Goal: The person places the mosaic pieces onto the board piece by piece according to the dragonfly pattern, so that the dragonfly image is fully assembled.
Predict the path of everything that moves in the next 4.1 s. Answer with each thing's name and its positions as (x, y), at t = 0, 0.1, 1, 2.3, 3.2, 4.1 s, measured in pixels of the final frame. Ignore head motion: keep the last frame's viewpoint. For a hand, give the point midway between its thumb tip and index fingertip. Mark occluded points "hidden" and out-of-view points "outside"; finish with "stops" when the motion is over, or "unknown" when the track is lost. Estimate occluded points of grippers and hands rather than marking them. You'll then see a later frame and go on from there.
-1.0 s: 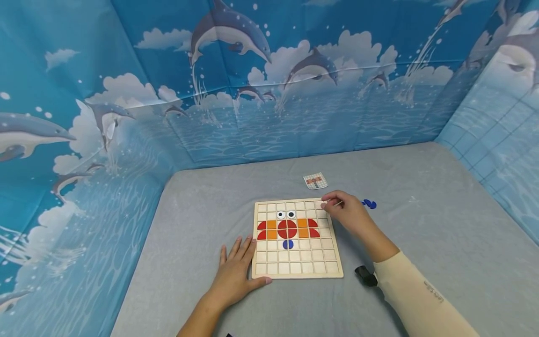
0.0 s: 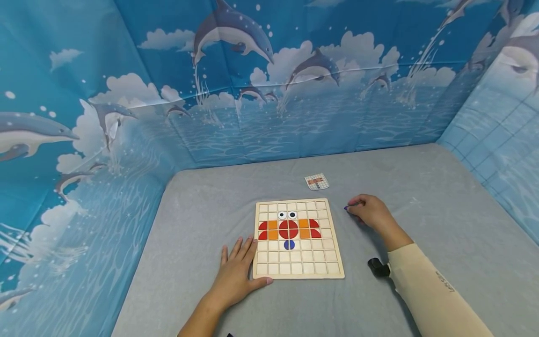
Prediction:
blue semicircle mosaic piece: (347, 208) (347, 208) (339, 205) (299, 234) (288, 254) (287, 256)
right hand: (357, 206) (357, 208) (348, 206) (307, 235) (297, 252) (296, 253)

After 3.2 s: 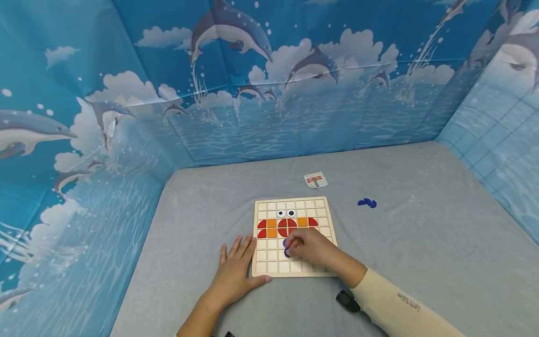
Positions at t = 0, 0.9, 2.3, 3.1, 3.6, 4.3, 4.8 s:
right hand: (296, 250) (294, 252) (338, 204) (373, 195) (376, 199) (377, 201) (369, 201)

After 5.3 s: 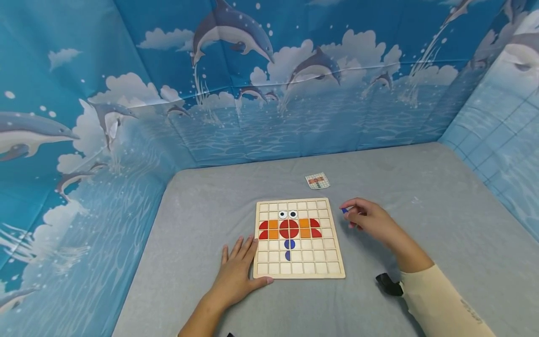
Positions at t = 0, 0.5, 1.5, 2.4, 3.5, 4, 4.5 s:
blue semicircle mosaic piece: (346, 210) (316, 234) (294, 252) stops
right hand: (351, 211) (324, 232) (304, 250) (305, 253) (300, 254) (313, 233) (351, 198)

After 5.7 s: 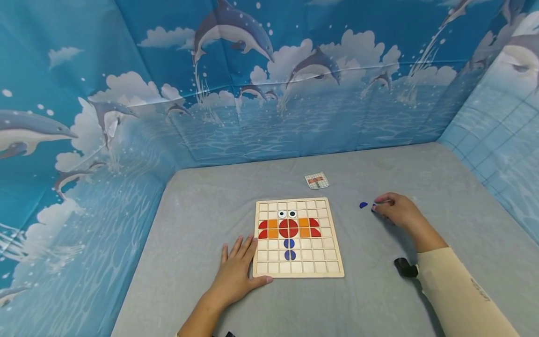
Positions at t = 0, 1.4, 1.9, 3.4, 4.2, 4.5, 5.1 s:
blue semicircle mosaic piece: (375, 207) (344, 219) (320, 243) (294, 268) stops
right hand: (383, 205) (353, 217) (328, 241) (302, 266) (301, 265) (303, 250) (335, 203)

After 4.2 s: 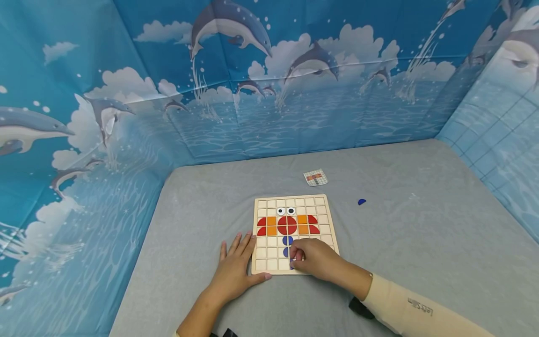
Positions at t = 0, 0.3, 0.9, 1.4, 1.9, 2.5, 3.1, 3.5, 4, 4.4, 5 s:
blue semicircle mosaic piece: (361, 201) (361, 201) (361, 201) (361, 201) (361, 201) (362, 201) (355, 198) (344, 195) (321, 213) (299, 233) (286, 258)
right hand: (300, 262) (301, 246) (334, 200) (358, 187) (366, 196) (369, 202) (365, 199) (352, 193) (329, 211) (308, 233) (297, 255)

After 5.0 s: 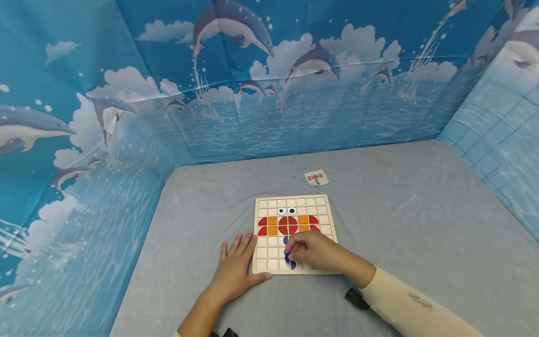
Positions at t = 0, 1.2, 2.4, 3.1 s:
right hand: (298, 255) (295, 263) (293, 260) (333, 219)

